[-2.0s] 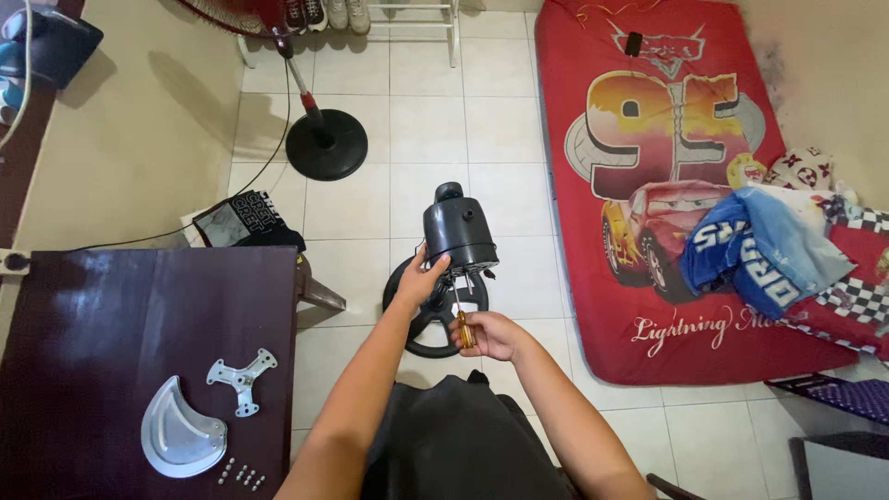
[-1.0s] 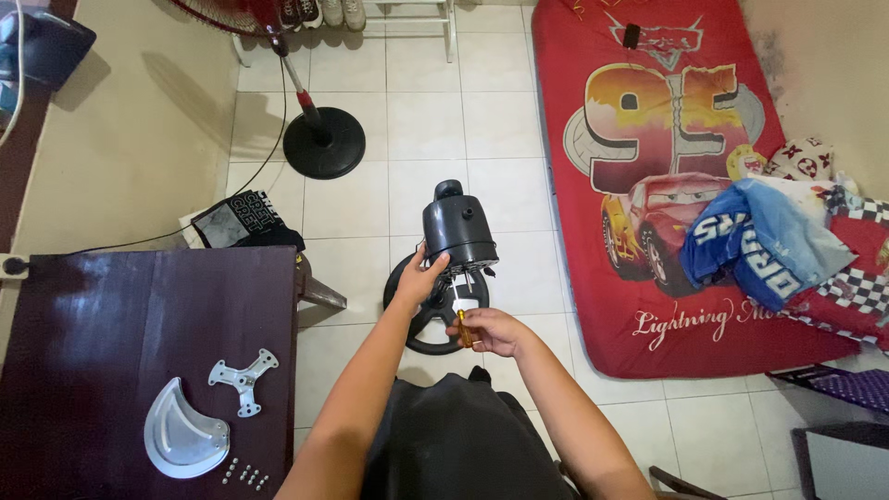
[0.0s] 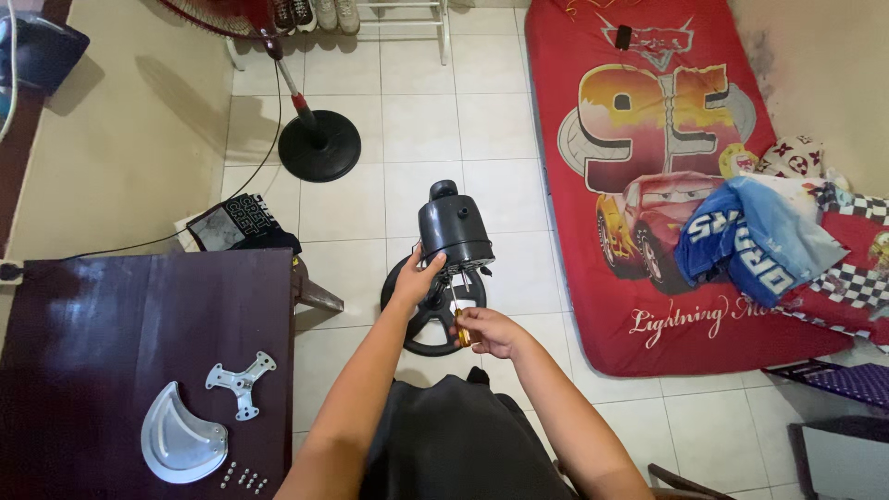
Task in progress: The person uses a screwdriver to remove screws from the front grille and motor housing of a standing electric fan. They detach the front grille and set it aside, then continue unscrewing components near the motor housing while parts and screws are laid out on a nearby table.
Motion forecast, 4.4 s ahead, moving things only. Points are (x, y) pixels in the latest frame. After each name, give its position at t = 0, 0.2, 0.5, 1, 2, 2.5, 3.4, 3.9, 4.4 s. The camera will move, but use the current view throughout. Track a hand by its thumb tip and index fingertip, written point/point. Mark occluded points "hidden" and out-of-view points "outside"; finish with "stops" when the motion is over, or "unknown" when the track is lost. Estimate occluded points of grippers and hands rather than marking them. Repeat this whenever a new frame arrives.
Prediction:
left hand: (442, 259)/(425, 243) (443, 258)/(426, 242) (443, 258)/(426, 240) (443, 259)/(425, 242) (440, 260)/(423, 242) (440, 260)/(421, 244) (432, 279)/(444, 277) (438, 274)/(450, 273) (437, 273)/(448, 272)

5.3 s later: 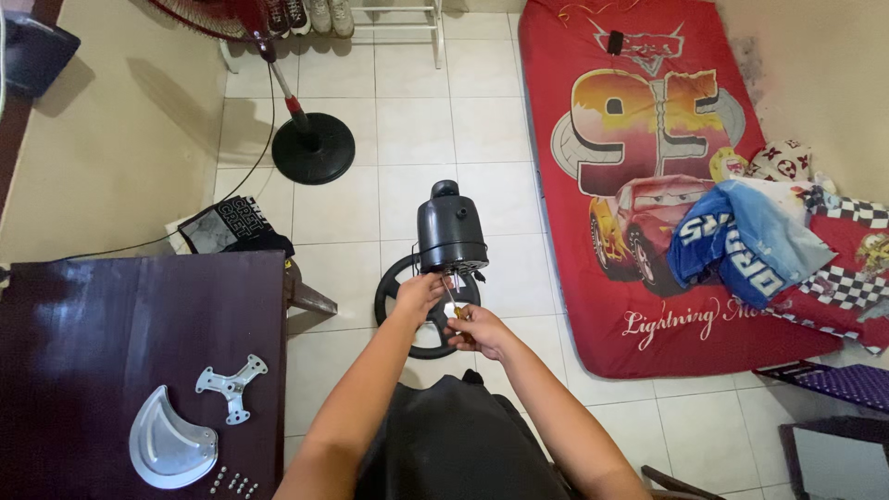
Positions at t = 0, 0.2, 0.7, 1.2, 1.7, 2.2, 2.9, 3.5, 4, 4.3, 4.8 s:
amber-handled screwdriver: (457, 312) (464, 312) (448, 318) (412, 365) (346, 455) outside outside outside (253, 490) (317, 454) (453, 379)
small silver screw: hidden hidden (434, 319) (400, 370) (345, 447) outside hidden hidden outside stops
left hand: (436, 275)/(441, 276) (437, 285)/(440, 285) (429, 324)/(432, 321) (402, 371)/(405, 370) (346, 448)/(350, 445) outside outside outside outside (304, 498)/(303, 494) (417, 407)/(418, 399)
right hand: (451, 320)/(455, 320) (461, 324)/(465, 323) (444, 325)/(441, 317) (407, 371)/(398, 368) (344, 468)/(336, 464) outside outside outside outside/(259, 492) (311, 466)/(329, 466) (440, 383)/(443, 390)

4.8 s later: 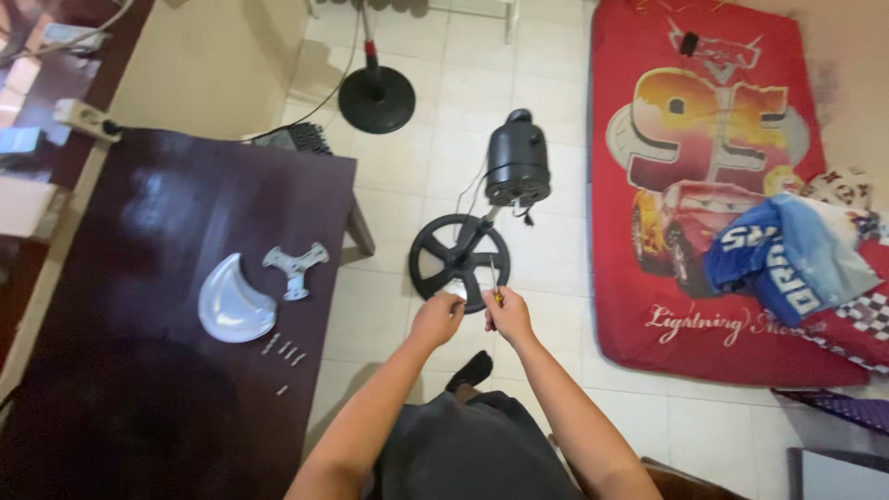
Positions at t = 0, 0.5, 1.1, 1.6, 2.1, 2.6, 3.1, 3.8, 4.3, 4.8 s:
amber-handled screwdriver: (497, 292) (538, 238) (523, 231) (523, 230) (524, 228) (525, 231) (524, 231) (518, 232) (520, 233) (518, 240)
left hand: (461, 307)/(462, 302) (501, 226)/(495, 220) (505, 212)/(506, 215) (503, 213)/(505, 216) (504, 213)/(506, 215) (504, 212)/(506, 214) (505, 212)/(506, 216) (504, 209)/(502, 231) (504, 227)/(503, 222) (506, 215)/(504, 227)
right hand: (485, 292)/(485, 302) (534, 247)/(529, 239) (517, 237)/(517, 243) (516, 234)/(516, 239) (518, 233)/(518, 237) (518, 234)/(520, 237) (518, 235)/(523, 233) (518, 231)/(517, 241) (527, 227)/(517, 246) (527, 239)/(513, 250)

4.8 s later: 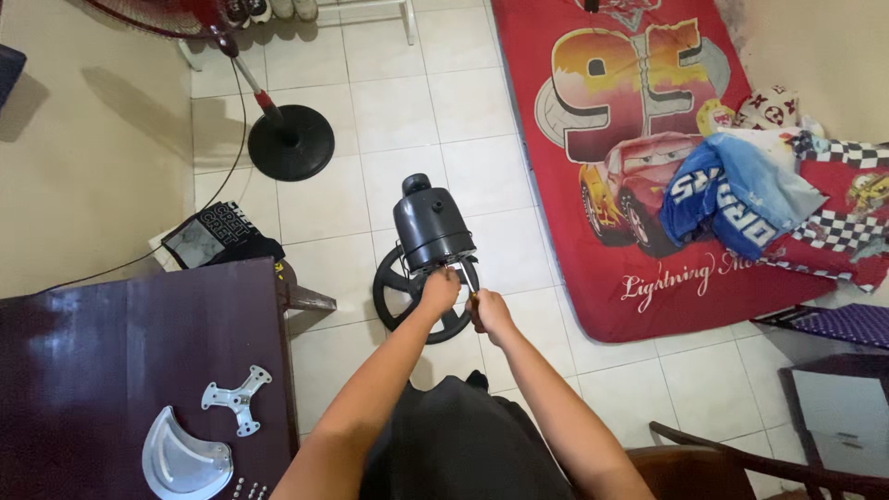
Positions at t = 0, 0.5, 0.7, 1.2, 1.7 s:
left hand: (453, 268)/(454, 279) (472, 277)/(453, 281) (470, 279)/(450, 282) (463, 278)/(445, 277) (450, 263)/(457, 271)
right hand: (480, 290)/(469, 307) (465, 301)/(467, 302) (461, 304)/(468, 303) (472, 306)/(461, 306) (472, 304)/(469, 301)

